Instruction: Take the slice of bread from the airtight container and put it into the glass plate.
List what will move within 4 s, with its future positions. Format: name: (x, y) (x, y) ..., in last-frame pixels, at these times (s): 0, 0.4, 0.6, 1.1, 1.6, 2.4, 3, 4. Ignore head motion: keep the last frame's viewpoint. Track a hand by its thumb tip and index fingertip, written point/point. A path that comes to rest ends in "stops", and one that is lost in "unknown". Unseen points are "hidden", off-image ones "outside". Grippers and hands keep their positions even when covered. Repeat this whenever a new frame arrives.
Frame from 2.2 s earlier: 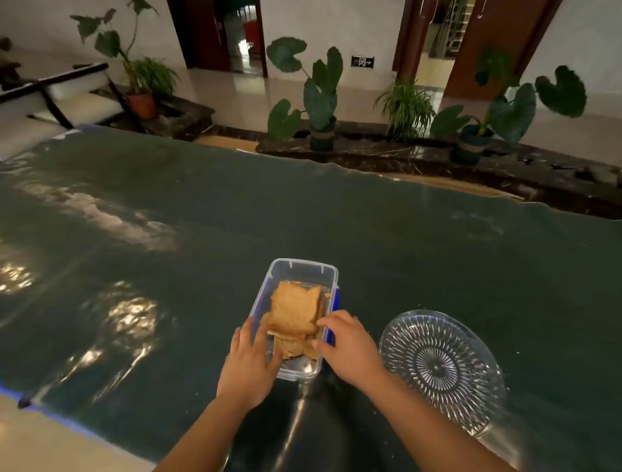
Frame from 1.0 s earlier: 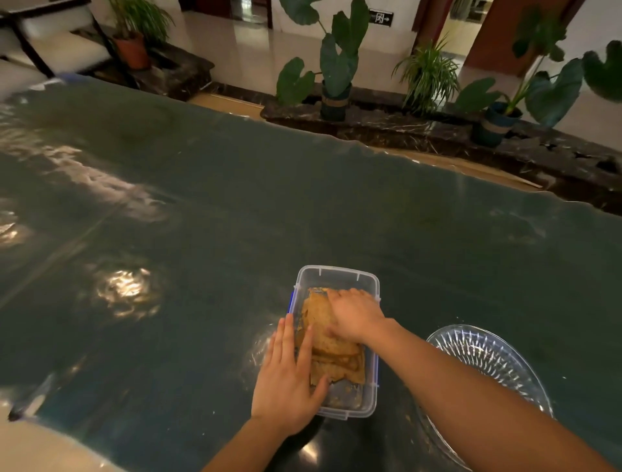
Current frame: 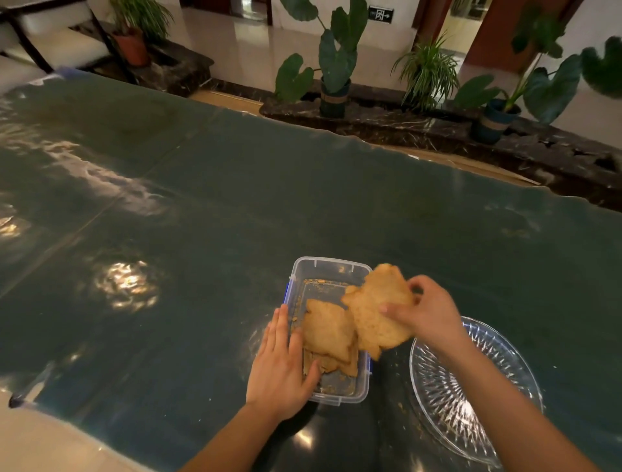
slice of bread: (380, 307) (481, 370) (473, 384) stops
slice of bread: (367, 336) (466, 399) (458, 384) hidden hidden hidden hidden hidden
slice of bread: (328, 329) (328, 329) (328, 329) (328, 329) (326, 332) (326, 347) (361, 295) (501, 395)
slice of bread: (332, 362) (332, 362) (332, 362) (332, 362) (332, 362) (333, 380) (346, 324) (473, 396)
left hand: (316, 356)/(300, 330) (318, 355)/(304, 318) (318, 356)/(306, 317) (318, 356)/(304, 317) (315, 356)/(302, 318) (314, 358)/(300, 318) (318, 355)/(301, 314) (354, 367)/(334, 329)
right hand: (378, 309)/(399, 291) (484, 368)/(494, 357) (479, 383)/(486, 374) (423, 330)/(427, 310) (329, 331)/(327, 302) (325, 346)/(328, 326) (362, 296)/(366, 283) (493, 398)/(514, 376)

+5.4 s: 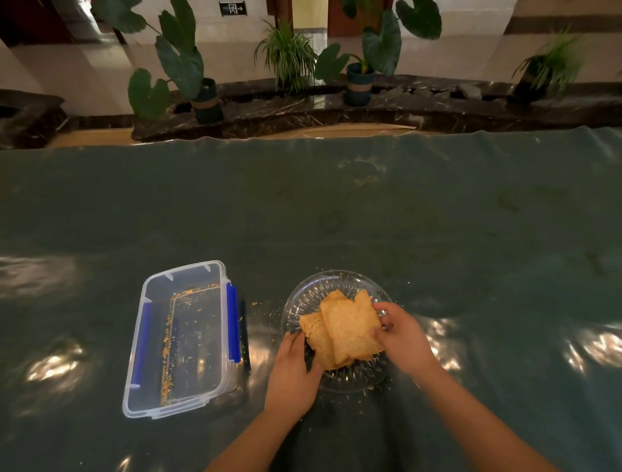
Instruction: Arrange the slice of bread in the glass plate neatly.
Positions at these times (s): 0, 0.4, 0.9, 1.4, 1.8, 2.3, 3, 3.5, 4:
slice of bread: (313, 333) hidden hidden hidden hidden hidden (332, 331) (335, 340) (321, 345)
slice of bread: (351, 326) (354, 264) (332, 270) (330, 284) (328, 286) (325, 288) (324, 283) stops
slice of bread: (331, 339) (339, 336) (351, 348) (360, 361) (360, 362) (362, 363) (358, 365) (379, 341) (364, 295)
left hand: (323, 354)/(314, 332) (319, 348)/(309, 322) (344, 337)/(321, 320) (349, 353)/(335, 327) (350, 355)/(338, 325) (351, 355)/(339, 324) (342, 354)/(330, 337) (338, 339)/(337, 344) (296, 332)/(297, 332)
right hand: (371, 332)/(369, 308) (368, 259)/(355, 250) (342, 258)/(326, 259) (339, 269)/(325, 270) (343, 279)/(342, 270) (352, 292)/(354, 286) (368, 350)/(376, 332) (393, 326)/(395, 315) (370, 279)/(370, 271)

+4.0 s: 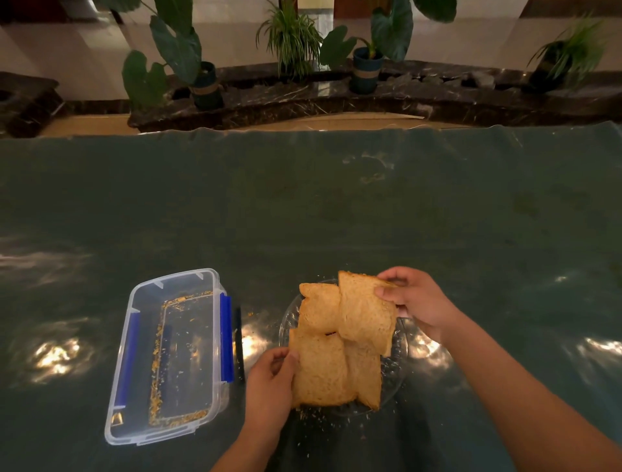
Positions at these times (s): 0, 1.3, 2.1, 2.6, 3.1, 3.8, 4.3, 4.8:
slice of bread: (320, 368) (315, 329) stops
slice of bread: (363, 375) (363, 375) (363, 375) (363, 375) (363, 375) (353, 389) (359, 401) (350, 363)
slice of bread: (320, 308) (320, 308) (327, 294) stops
slice of bread: (367, 311) (366, 325) (374, 326) stops
left hand: (294, 348)/(295, 349) (294, 320)/(288, 313) (293, 328)/(291, 316) (293, 325)/(288, 315) (296, 334)/(294, 315) (324, 383)/(328, 370) (334, 406)/(324, 389) (330, 377)/(327, 347)
right hand: (375, 292)/(374, 283) (345, 281)/(354, 286) (356, 281)/(351, 279) (371, 279)/(371, 272) (389, 373)/(390, 368) (362, 370)/(370, 375) (374, 389)/(381, 393) (367, 348)/(372, 347)

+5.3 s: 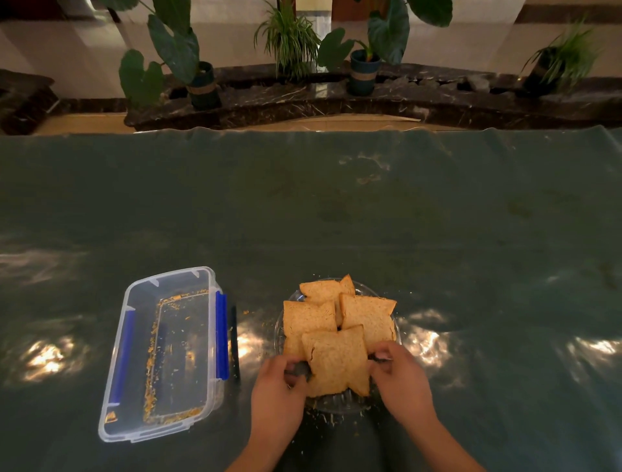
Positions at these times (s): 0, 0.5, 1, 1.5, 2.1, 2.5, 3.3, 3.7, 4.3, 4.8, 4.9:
left hand: (302, 374)/(299, 354) (302, 340)/(298, 319) (301, 338)/(295, 319) (305, 344)/(299, 321) (306, 347)/(296, 321) (303, 348)/(297, 321) (302, 349)/(301, 324) (304, 349)/(301, 326) (303, 352)/(301, 327) (300, 367)/(295, 330) (300, 365)/(295, 330)
right hand: (371, 360)/(373, 346) (367, 303)/(364, 284) (364, 316)/(358, 294) (340, 314)/(344, 303) (352, 299)/(348, 300) (358, 309)/(347, 302) (391, 333)/(394, 323) (378, 337)/(379, 320) (382, 335)/(379, 312) (383, 342)/(379, 321) (382, 342)/(380, 321)

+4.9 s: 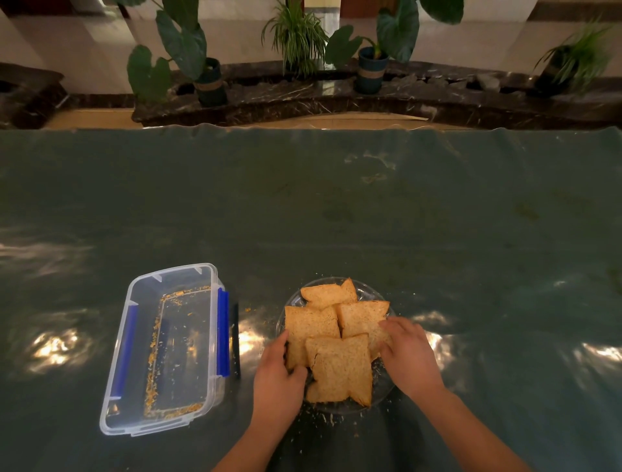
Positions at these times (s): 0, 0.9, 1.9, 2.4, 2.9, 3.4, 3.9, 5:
slice of bread: (364, 324) (364, 322) (364, 322) (364, 322) (365, 326) (363, 324) (375, 326) (364, 337)
left hand: (300, 365)/(296, 329) (304, 345)/(303, 327) (292, 328)/(281, 304) (284, 337)/(270, 313) (291, 346)/(277, 322) (290, 347)/(277, 322) (291, 342)/(280, 318) (287, 343)/(289, 315)
right hand: (384, 343)/(382, 322) (387, 345)/(387, 324) (356, 349)/(363, 330) (353, 349)/(352, 332) (379, 329)/(390, 314) (370, 317)/(378, 319) (379, 314)/(378, 308) (373, 324)/(381, 314)

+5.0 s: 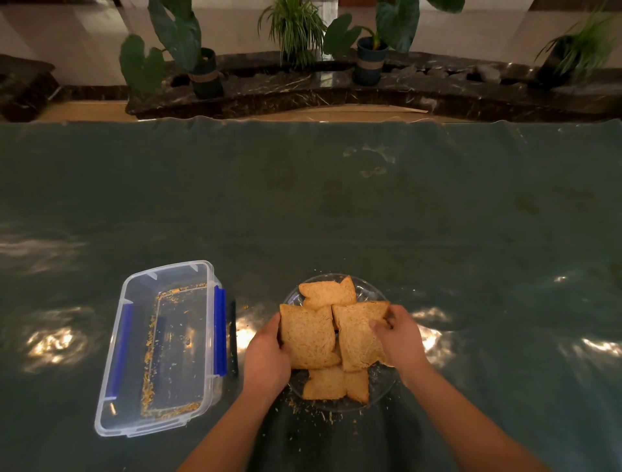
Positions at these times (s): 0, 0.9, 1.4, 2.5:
left hand: (285, 341)/(288, 313) (290, 338)/(283, 314) (291, 345)/(294, 324) (290, 349)/(283, 310)
right hand: (372, 321)/(380, 310) (388, 334)/(384, 321) (394, 342)/(387, 328) (394, 344)/(387, 326)

